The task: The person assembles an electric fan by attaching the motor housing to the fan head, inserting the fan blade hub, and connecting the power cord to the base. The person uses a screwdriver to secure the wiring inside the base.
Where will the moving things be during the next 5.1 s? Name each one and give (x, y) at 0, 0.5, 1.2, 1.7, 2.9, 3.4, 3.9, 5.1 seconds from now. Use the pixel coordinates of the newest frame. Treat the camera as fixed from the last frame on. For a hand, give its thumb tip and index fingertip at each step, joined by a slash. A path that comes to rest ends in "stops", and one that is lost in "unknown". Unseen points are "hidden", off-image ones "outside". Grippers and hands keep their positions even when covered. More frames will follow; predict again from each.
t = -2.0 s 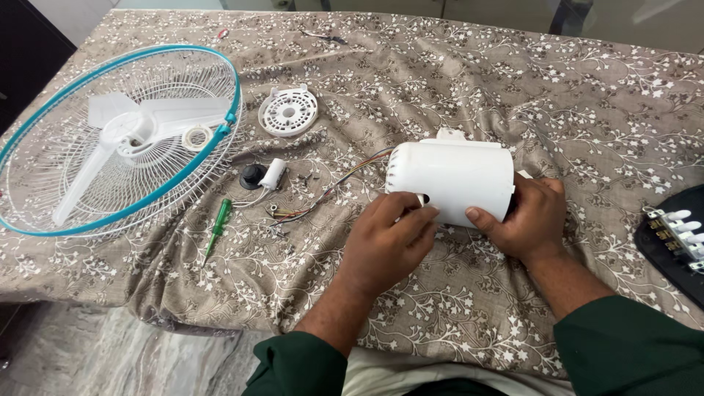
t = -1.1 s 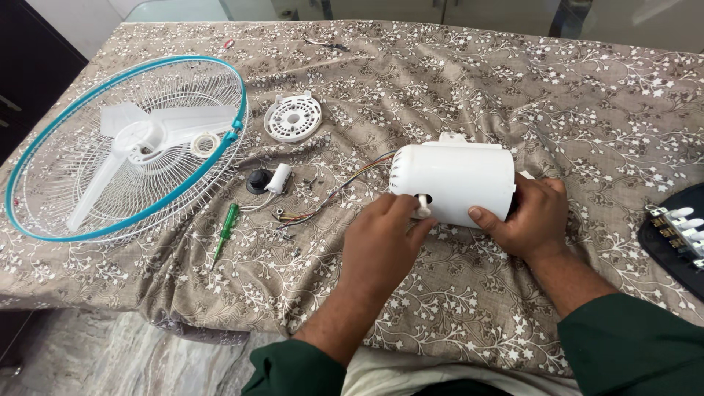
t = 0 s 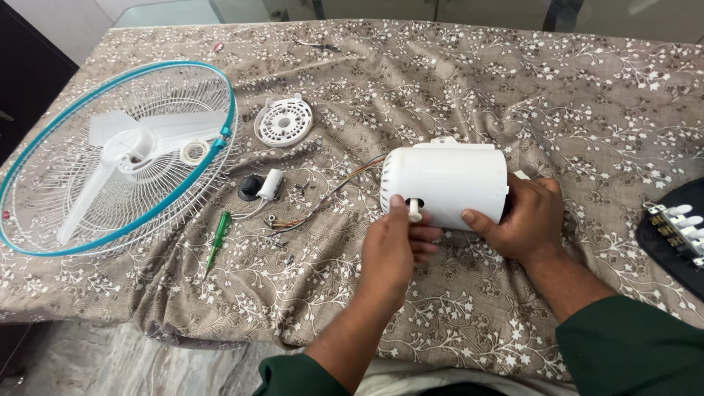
white fan motor housing: (445, 186) (446, 185) (443, 185) (443, 185) (446, 189) (454, 200) (443, 204) (453, 208)
small white oscillation knob: (415, 212) (414, 209) (412, 214) (410, 213) (408, 232) hidden hidden hidden
left hand: (398, 200)/(428, 221) (427, 211)/(408, 227) (431, 226)/(416, 228) (400, 206)/(427, 230) (375, 198)/(398, 206) (380, 211)/(416, 176) (390, 206)/(402, 166) (410, 208)/(397, 177)
right hand: (459, 214)/(482, 182) (459, 214)/(482, 182) (458, 215)/(480, 176) (456, 218)/(480, 183) (458, 232)/(485, 186) (466, 240)/(511, 211) (511, 250)/(504, 214) (534, 210)/(537, 179)

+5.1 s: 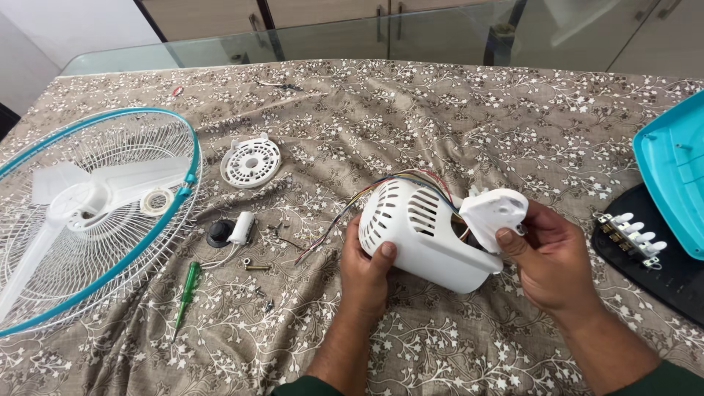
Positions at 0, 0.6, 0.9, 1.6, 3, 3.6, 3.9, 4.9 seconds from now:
white fan motor housing: (429, 238) (449, 220) (441, 216) (441, 239) stops
small white oscillation knob: hidden (392, 241) (388, 239) (373, 245) (388, 228) (391, 222) stops
left hand: (389, 243)/(371, 212) (398, 247)/(387, 204) (408, 248)/(381, 206) (390, 228)/(389, 221) (390, 236)/(382, 231) (380, 216)/(382, 243) (382, 216)/(388, 245) (381, 215)/(383, 238)
right hand: (502, 233)/(501, 204) (521, 193)/(519, 182) (509, 184)/(511, 176) (508, 214)/(502, 218) (511, 221)/(501, 223) (514, 218)/(505, 213) stops

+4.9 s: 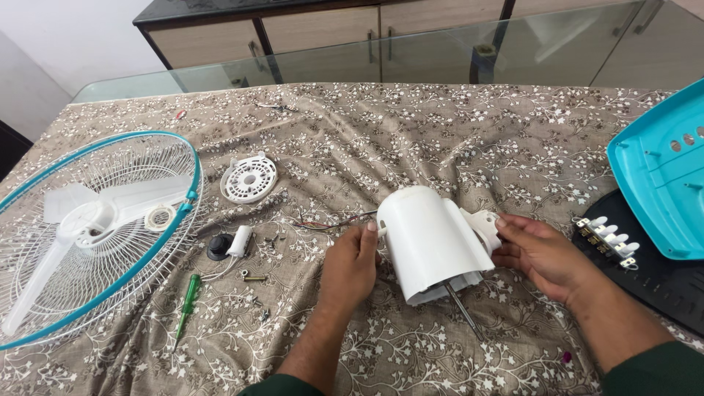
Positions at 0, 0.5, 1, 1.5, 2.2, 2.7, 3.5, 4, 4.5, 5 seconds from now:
white fan motor housing: (432, 244) (422, 246) (424, 247) (431, 248) (431, 246) (433, 247) (429, 246) (431, 247) (417, 249) (409, 243)
small white oscillation knob: (381, 232) (376, 237) (372, 242) (378, 235) (375, 237) (381, 235) (375, 237) (378, 236) (363, 243) hidden
left hand: (371, 226)/(374, 249) (367, 237)/(365, 241) (363, 235)/(363, 254) (376, 233)/(366, 252) (363, 229)/(369, 245) (376, 236)/(375, 237) (367, 236)/(372, 243) (370, 238)/(369, 242) (358, 244)/(353, 235) (365, 256)/(356, 250)
right hand: (503, 223)/(491, 221) (489, 276)/(495, 285) (491, 233)/(482, 230) (493, 236)/(483, 234) (496, 238)/(489, 245) (489, 244)/(498, 224) (487, 245)/(499, 220) (504, 251)/(505, 249) (446, 303)/(438, 317) (427, 299)/(427, 294)

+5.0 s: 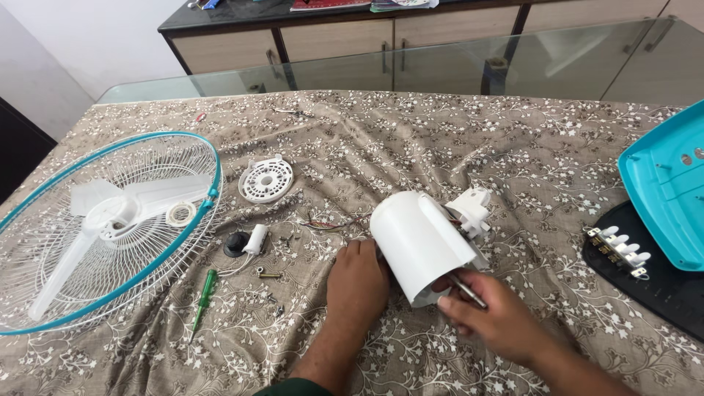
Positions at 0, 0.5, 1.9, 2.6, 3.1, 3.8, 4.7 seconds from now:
white fan motor housing: (424, 244) (416, 248) (424, 232) (430, 206) (422, 207) (421, 208) (429, 206)
left hand: (380, 257)/(371, 250) (374, 268)/(362, 237) (396, 277)/(378, 228) (423, 252)/(395, 207) (419, 246)/(392, 204) (418, 259)/(388, 207) (276, 204)/(270, 184)
right hand: (441, 300)/(441, 296) (434, 298)/(434, 299) (459, 270)/(448, 248) (458, 250)/(462, 220) (442, 266)/(456, 219) (442, 268)/(480, 205) (452, 265)/(483, 208)

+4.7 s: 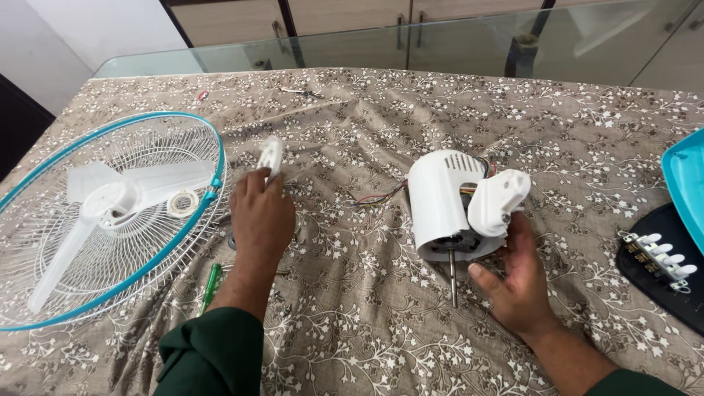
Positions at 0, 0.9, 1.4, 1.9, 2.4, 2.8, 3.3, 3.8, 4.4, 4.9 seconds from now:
white fan motor housing: (453, 205) (459, 206) (459, 206) (459, 206) (459, 206) (459, 206) (465, 197) (464, 192) (447, 187) (451, 196)
round white slotted motor cover: (271, 161) (468, 306) (515, 346) (467, 317) (474, 332) (464, 293) (468, 297) (469, 292) (441, 268) (441, 256)
left hand: (284, 195)/(277, 174) (426, 295)/(420, 262) (444, 331)/(467, 297) (439, 308)/(436, 302) (414, 293)/(424, 307) (417, 259)/(391, 228) (472, 251)/(470, 192) (443, 232)/(445, 197) (420, 209)/(407, 176) (428, 192)/(423, 162)
right hand: (475, 268)/(511, 207) (508, 298)/(502, 271) (522, 311)/(506, 286) (518, 298)/(495, 314) (497, 338)/(483, 319) (485, 302)/(482, 298) (492, 306)/(485, 302) (496, 305)/(486, 298) (470, 269)/(462, 259) (472, 256)/(475, 243)

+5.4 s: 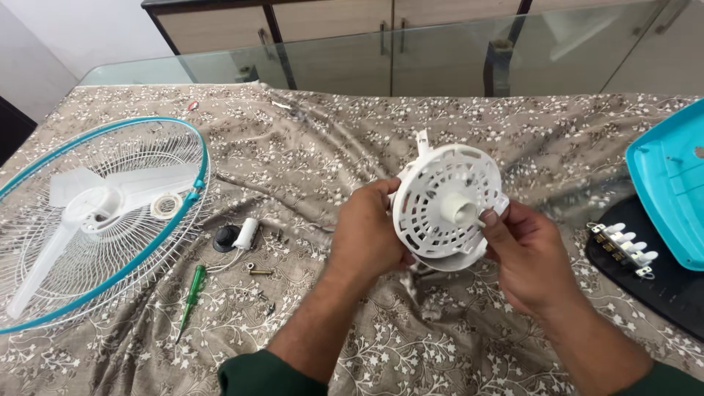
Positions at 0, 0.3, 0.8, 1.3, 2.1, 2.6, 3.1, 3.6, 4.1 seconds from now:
white fan motor housing: (440, 222) (441, 237) (441, 241) (445, 239) (451, 229) (450, 237) (440, 239) (449, 241) (456, 245)
round white slotted motor cover: (449, 202) (458, 180) (460, 180) (463, 192) (459, 176) (449, 183) (440, 196) (452, 220) (461, 228)
small white oscillation knob: hidden (420, 288) (420, 291) (426, 289) (432, 294) (435, 292) (434, 290) (436, 296) (433, 297)
left hand: (409, 221)/(410, 192) (404, 200)/(418, 202) (409, 194)/(401, 182) (458, 241)/(411, 150) (495, 242)/(399, 151) (487, 224)/(421, 178) (382, 196)/(397, 168) (414, 231)/(395, 172) (425, 209)/(418, 178)
right hand: (489, 213)/(472, 214) (511, 200)/(493, 203) (518, 187)/(496, 185) (510, 164)/(487, 165) (559, 159)/(506, 120) (486, 188)/(486, 142) (477, 200)/(470, 162) (483, 221)/(456, 164) (492, 236)/(469, 173)

